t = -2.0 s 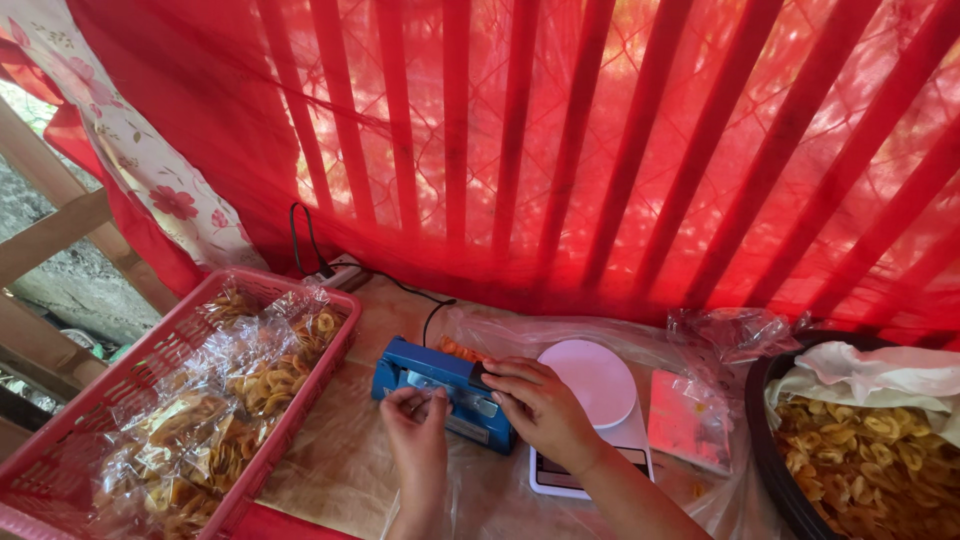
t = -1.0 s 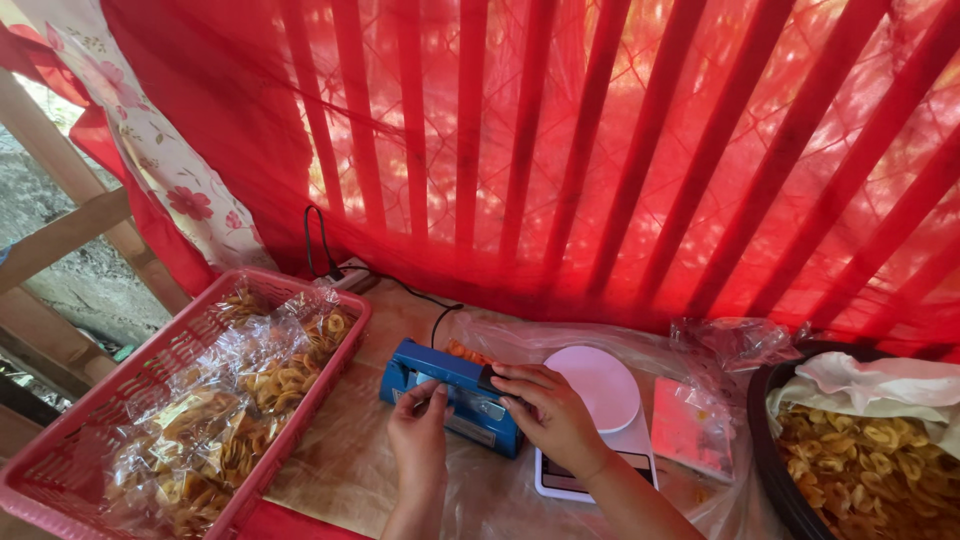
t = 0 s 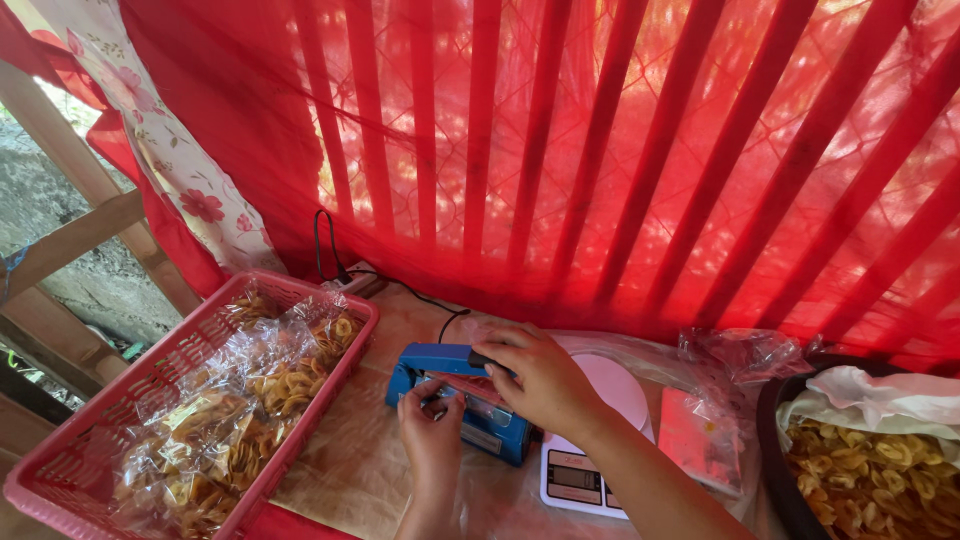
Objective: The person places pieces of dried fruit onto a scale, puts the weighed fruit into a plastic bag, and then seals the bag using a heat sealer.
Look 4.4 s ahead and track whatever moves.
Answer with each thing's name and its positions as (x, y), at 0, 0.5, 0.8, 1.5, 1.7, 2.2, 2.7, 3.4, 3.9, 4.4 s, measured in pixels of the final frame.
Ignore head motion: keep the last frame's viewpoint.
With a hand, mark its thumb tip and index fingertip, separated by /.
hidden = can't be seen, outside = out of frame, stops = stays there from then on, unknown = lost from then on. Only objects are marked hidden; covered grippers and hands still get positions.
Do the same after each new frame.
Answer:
clear plastic bag of dried fruit: (459, 381) (460, 377) (460, 374) (465, 374) (464, 374) (464, 373) (475, 382) (592, 434) (601, 452) (537, 451)
left hand: (457, 394)/(438, 383) (459, 391)/(433, 381) (455, 391)/(428, 388) (463, 396)/(469, 411) (467, 396)/(472, 409) (465, 398)/(470, 411) (477, 384)/(483, 397) (584, 428)/(571, 392) (585, 439)/(596, 432) (517, 428)/(532, 425)
right hand: (492, 371)/(477, 347) (509, 399)/(490, 373) (511, 404)/(494, 377) (515, 407)/(491, 382) (516, 408)/(490, 383) (512, 405)/(489, 382) (514, 391)/(522, 327) (608, 436)/(592, 421) (613, 456)/(593, 446) (605, 494)/(584, 463)

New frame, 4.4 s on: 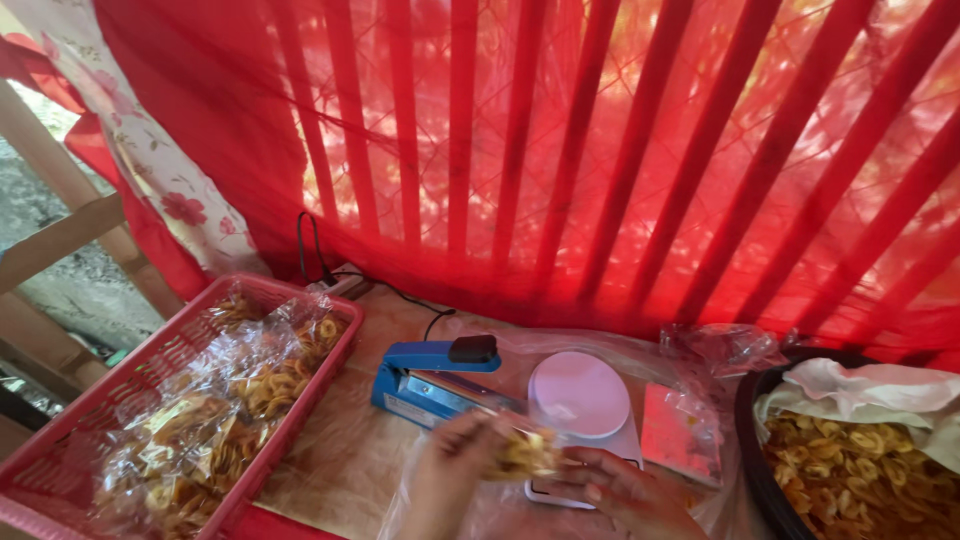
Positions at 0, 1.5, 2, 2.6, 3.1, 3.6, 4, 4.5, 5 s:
clear plastic bag: hidden (673, 418) (683, 417) (709, 456) (691, 445) (678, 444) (699, 446) (693, 424) (687, 413)
left hand: (500, 428)/(515, 424) (660, 454)/(664, 443) (661, 449)/(670, 426) (660, 446)/(667, 455) (656, 448)/(656, 458) (670, 482)/(648, 478) (666, 461)/(678, 462) (667, 444)/(680, 423) (649, 437)/(667, 410)
right hand: (589, 490)/(569, 461) (702, 473)/(693, 446) (686, 471)/(680, 454) (782, 451)/(771, 439) (746, 463)/(742, 442) (688, 464)/(701, 451) (738, 474)/(737, 460) outside (851, 506)/(890, 523)

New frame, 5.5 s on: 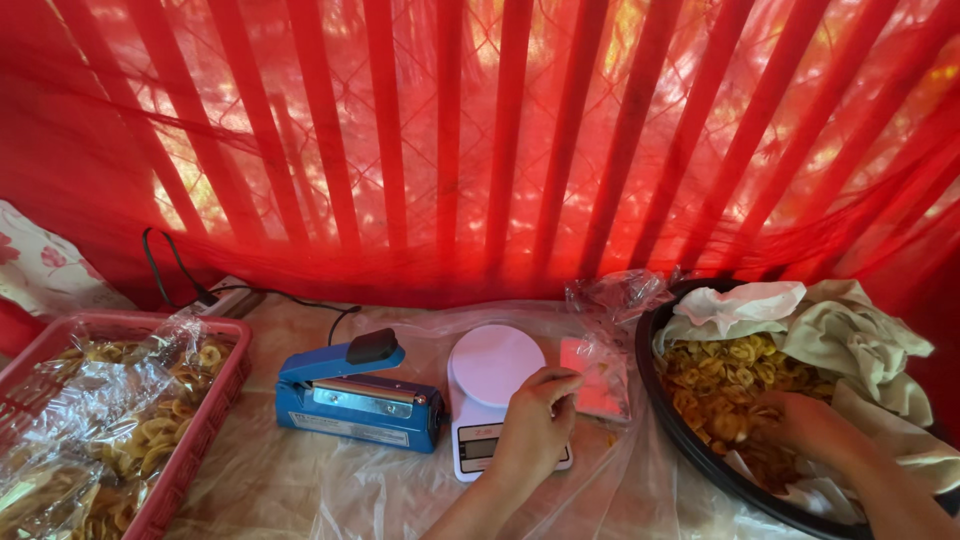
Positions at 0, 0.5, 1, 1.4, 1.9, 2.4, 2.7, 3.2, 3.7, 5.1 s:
clear plastic bag: (597, 375) (604, 374) (614, 380) (614, 385) (607, 386) (596, 376) (594, 377) (587, 380) (595, 374) (582, 376)
handful of dried fruit slices: (754, 422) (771, 399) (674, 358) (646, 360) (617, 352) (597, 342) (592, 344) hidden hidden hidden
left hand: (570, 398)/(582, 380) (587, 405)/(593, 371) (617, 400)/(620, 368) (622, 401)/(614, 364) (606, 385)/(600, 349) (584, 374)/(575, 341) (580, 372)/(577, 343) (580, 367)/(581, 341) (580, 374)/(574, 335) (556, 369)/(551, 362)
right hand: (753, 437)/(749, 407) (757, 403)/(756, 388) (683, 351)/(676, 333) (632, 371)/(628, 353) (620, 355)/(608, 342) (590, 358)/(587, 346) (584, 358)/(586, 348) (566, 365)/(572, 354) (590, 345)/(604, 344) (739, 402)/(736, 362)

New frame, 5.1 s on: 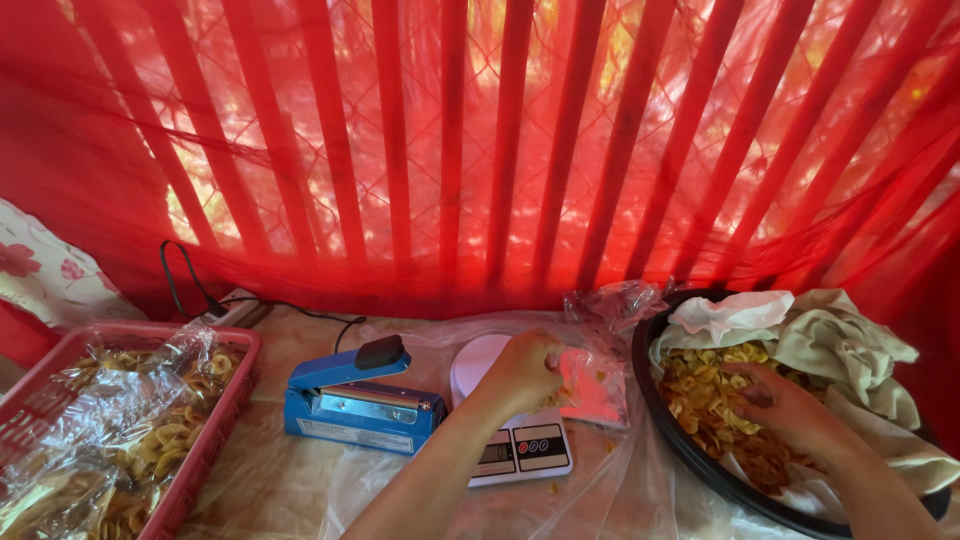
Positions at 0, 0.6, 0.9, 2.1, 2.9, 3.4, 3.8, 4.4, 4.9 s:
clear plastic bag: (578, 381) (576, 380) (572, 384) (580, 397) (580, 395) (589, 400) (584, 393) (559, 370) (546, 369)
handful of dried fruit slices: hidden hidden (725, 410) (598, 349) (588, 358) (583, 373) hidden hidden hidden
left hand: (552, 375)/(548, 368) (561, 376)/(553, 363) (559, 379)/(561, 356) (590, 376)/(584, 362) (583, 379)/(587, 358) (588, 389)/(593, 353) (569, 388)/(593, 362) (554, 370)/(563, 339) (546, 364)/(541, 353)
right hand: (732, 408)/(728, 370) (714, 433)/(710, 395) (725, 421)/(717, 396) (593, 366)/(588, 352) (592, 375)/(583, 342) (596, 374)/(606, 350) (614, 368)/(606, 355) (730, 459)/(744, 459) (744, 454)/(743, 436)

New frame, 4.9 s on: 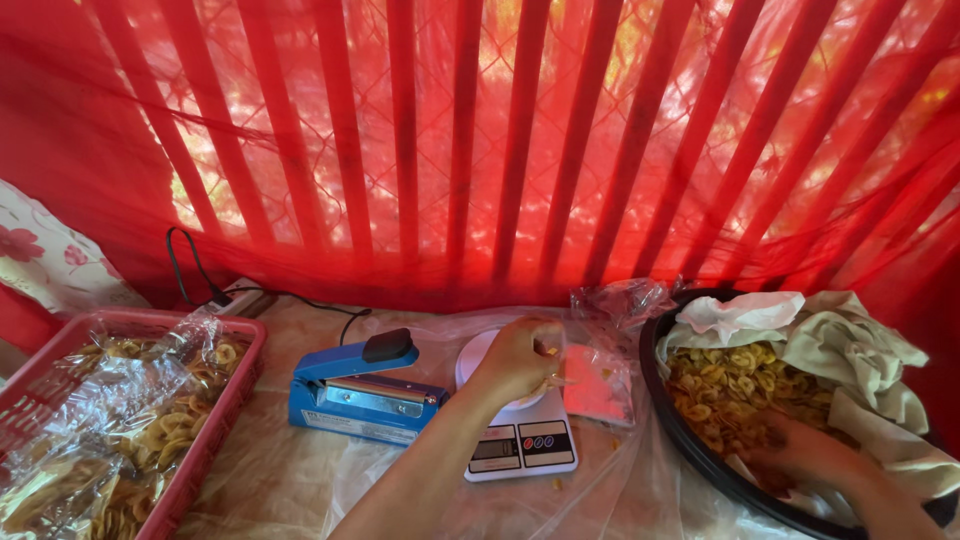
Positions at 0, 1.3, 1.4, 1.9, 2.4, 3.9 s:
clear plastic bag: (555, 366) (567, 391) (569, 389) (563, 376) (516, 349) (510, 371)
handful of dried fruit slices: (754, 445) (580, 365) (583, 369) hidden hidden hidden
left hand: (555, 362)/(549, 350) (573, 382)/(577, 352) (572, 383)/(576, 351) (540, 366)/(563, 350) (498, 332)/(512, 324) (485, 432)/(503, 390)
right hand: (750, 457)/(749, 439) (587, 379)/(576, 354) (592, 379)/(575, 353) (596, 362)/(578, 350) (551, 363)/(533, 341) (539, 408)/(531, 390)

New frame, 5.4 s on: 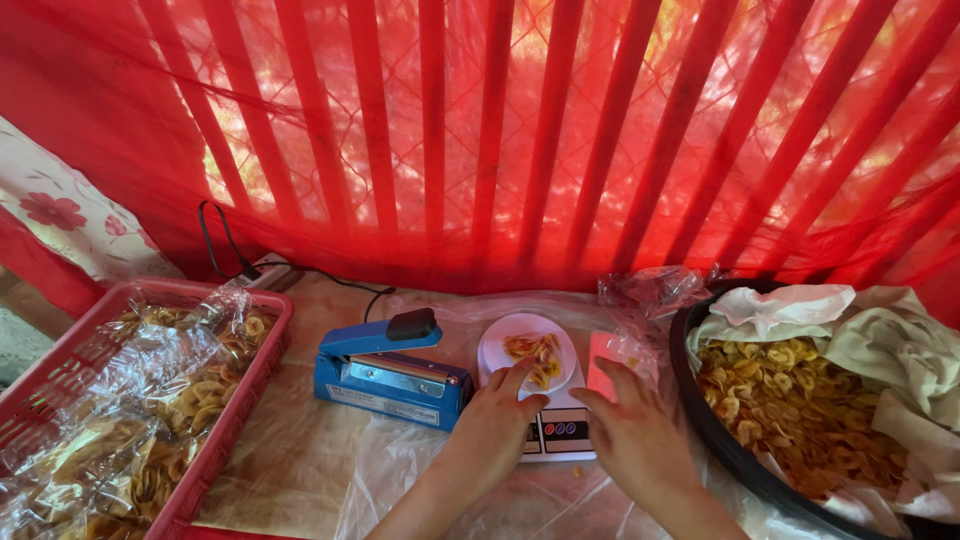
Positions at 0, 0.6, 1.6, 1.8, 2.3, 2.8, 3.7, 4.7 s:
clear plastic bag: (533, 359) (525, 355) (532, 360) (532, 359) (559, 390) (564, 400) (556, 415) (549, 422)
left hand: (519, 422)/(543, 400) (515, 416)/(528, 381) (520, 421)/(537, 395) (522, 400)/(525, 374) (540, 392)/(530, 377) (543, 391)/(535, 378) (530, 388)/(538, 392) (534, 400)/(529, 402)
right hand: (593, 429)/(579, 392) (545, 382)/(539, 369) (598, 425)/(577, 390) (572, 401)/(554, 367) (583, 392)/(602, 386) (597, 395)/(590, 382) (599, 393)/(598, 358) (588, 397)/(562, 396)

